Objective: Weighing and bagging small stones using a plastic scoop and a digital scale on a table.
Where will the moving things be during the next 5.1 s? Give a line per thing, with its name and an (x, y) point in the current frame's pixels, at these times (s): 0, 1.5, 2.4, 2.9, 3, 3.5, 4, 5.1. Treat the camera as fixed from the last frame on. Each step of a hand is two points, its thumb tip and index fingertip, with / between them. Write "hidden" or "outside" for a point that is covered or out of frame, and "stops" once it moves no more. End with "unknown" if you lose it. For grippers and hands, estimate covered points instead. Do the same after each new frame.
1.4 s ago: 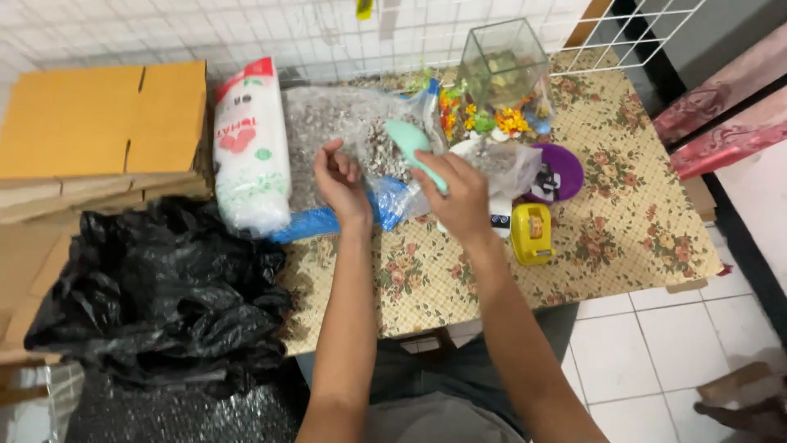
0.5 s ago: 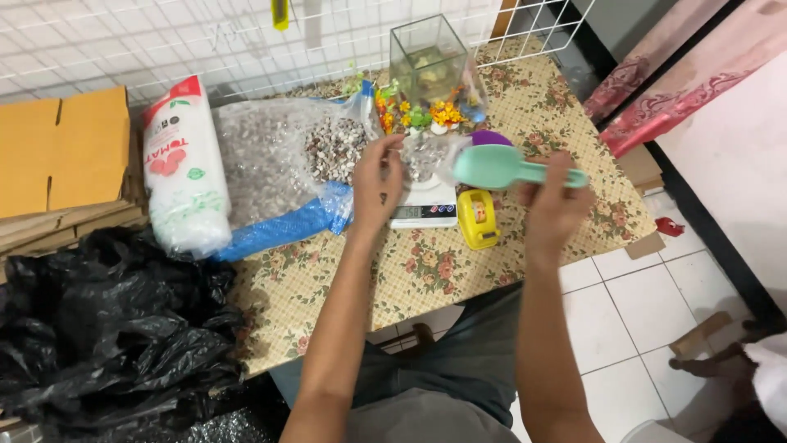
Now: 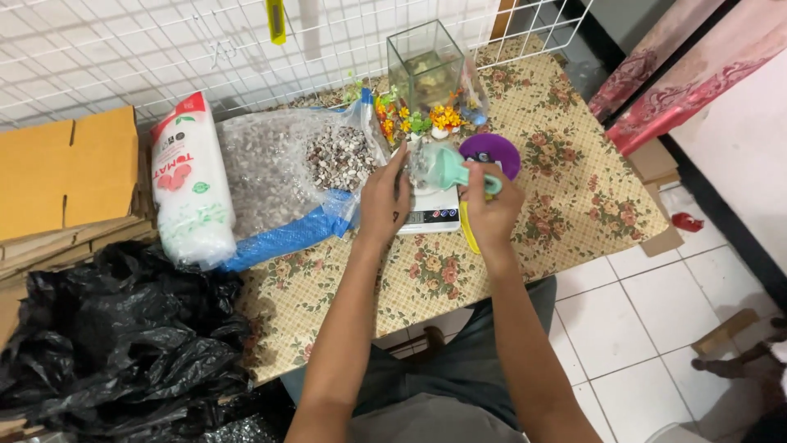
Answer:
mint green plastic scoop: (453, 171) (463, 144) (373, 157) (269, 140) (265, 142) (268, 110) (259, 100) (259, 100)
left hand: (405, 176)/(405, 145) (287, 167)/(292, 157) (307, 150)/(301, 128) (252, 145)/(267, 127) (244, 149)/(257, 129) (253, 157)/(263, 143) (257, 159)/(263, 148) (408, 160)/(419, 159)
right hand: (475, 168)/(462, 169) (513, 144)/(486, 142) (375, 152)/(381, 147) (287, 184)/(290, 121) (281, 190)/(279, 123) (272, 151)/(286, 103) (275, 144)/(285, 91) (444, 129)/(438, 112)

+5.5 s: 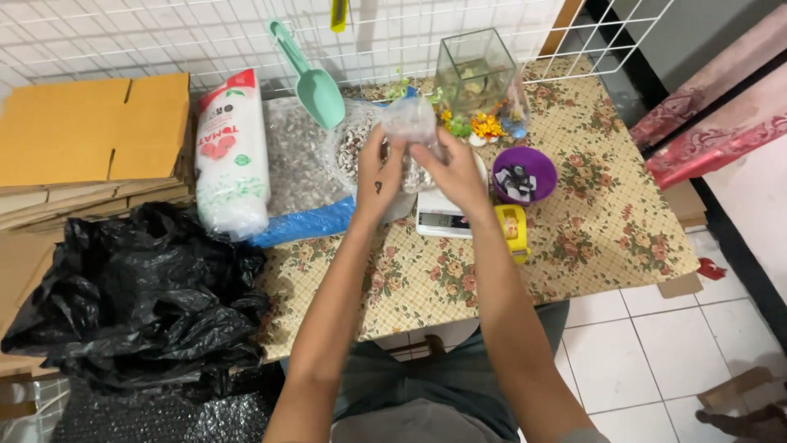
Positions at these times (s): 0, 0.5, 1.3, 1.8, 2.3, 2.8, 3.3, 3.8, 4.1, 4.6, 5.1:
small clear plastic bag of stones: (411, 141) (417, 146) (355, 172) (348, 173) (360, 176) (363, 160) (351, 158) (353, 170) (354, 175) (351, 164) (351, 156)
left hand: (401, 129)/(404, 112) (400, 145)/(407, 146) (347, 156)/(345, 145) (340, 143)/(350, 139) (343, 139)/(346, 136) (381, 155)/(347, 139) (317, 134)/(337, 143) (348, 150)/(349, 129) (347, 159)/(340, 154) (318, 131)/(313, 116) (333, 142)/(331, 146)
right hand: (405, 152)/(409, 129) (420, 147)/(425, 138) (358, 165)/(351, 146) (362, 143)/(349, 146) (355, 148)/(352, 154) (382, 127)/(377, 136) (368, 129)/(359, 131) (354, 144)/(349, 151) (362, 135)/(360, 147) (365, 131)/(362, 134) (343, 155)/(350, 137)

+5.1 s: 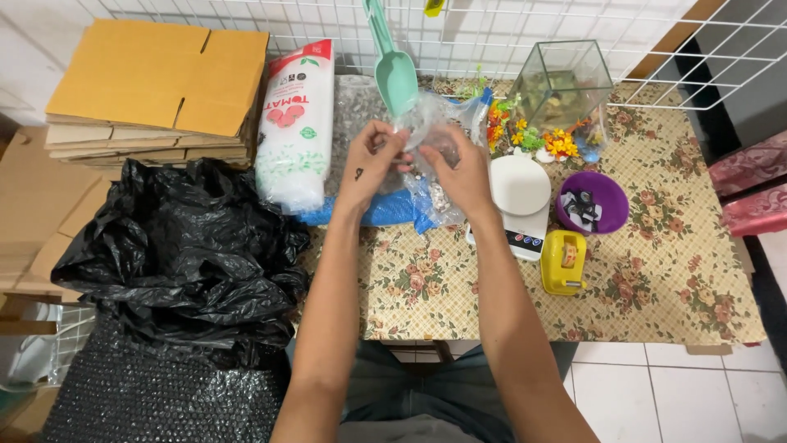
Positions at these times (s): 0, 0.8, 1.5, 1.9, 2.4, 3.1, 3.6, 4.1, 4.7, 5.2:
small clear plastic bag of stones: (427, 154) (425, 157) (424, 150) (419, 153) (420, 153) (436, 156) (441, 160) (433, 161) (438, 137) (427, 132)
left hand: (407, 135)/(402, 138) (396, 118)/(400, 125) (407, 136)/(398, 138) (376, 125)/(389, 122) (383, 128)/(396, 115) (427, 135)/(416, 130) (423, 134)/(422, 134) (383, 128)/(397, 117) (430, 147)/(431, 142) (402, 128)/(413, 138)
right hand: (415, 150)/(425, 132) (414, 147)/(423, 129) (423, 141)/(437, 117) (433, 142)/(434, 116) (440, 140)/(442, 118) (445, 129)/(451, 121) (462, 125)/(473, 98) (436, 133)/(457, 79) (428, 152)/(445, 123) (425, 150)/(431, 149)

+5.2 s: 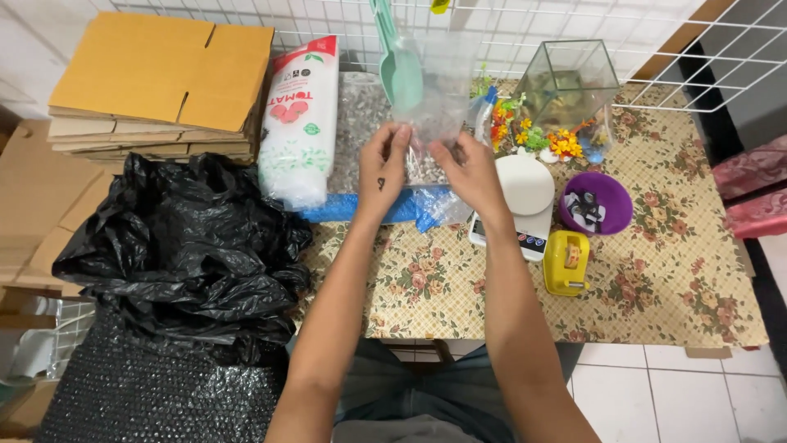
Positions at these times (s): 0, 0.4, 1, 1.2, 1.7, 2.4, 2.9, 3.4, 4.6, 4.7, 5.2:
left hand: (406, 125)/(416, 135) (431, 141)/(425, 135) (420, 136)/(414, 125) (426, 134)/(431, 129) (417, 127)/(430, 121) (421, 132)/(432, 131) (422, 130)/(426, 120) (399, 132)/(414, 117) (408, 126)/(394, 117) (415, 127)/(404, 118) (409, 119)/(393, 111)
right hand: (428, 147)/(434, 147) (445, 131)/(456, 127) (440, 140)/(454, 134) (441, 138)/(455, 114) (450, 132)/(452, 128) (454, 129)/(453, 119) (443, 136)/(457, 121) (453, 137)/(451, 118) (443, 145)/(440, 123) (441, 155)/(440, 123) (435, 154)/(441, 116)

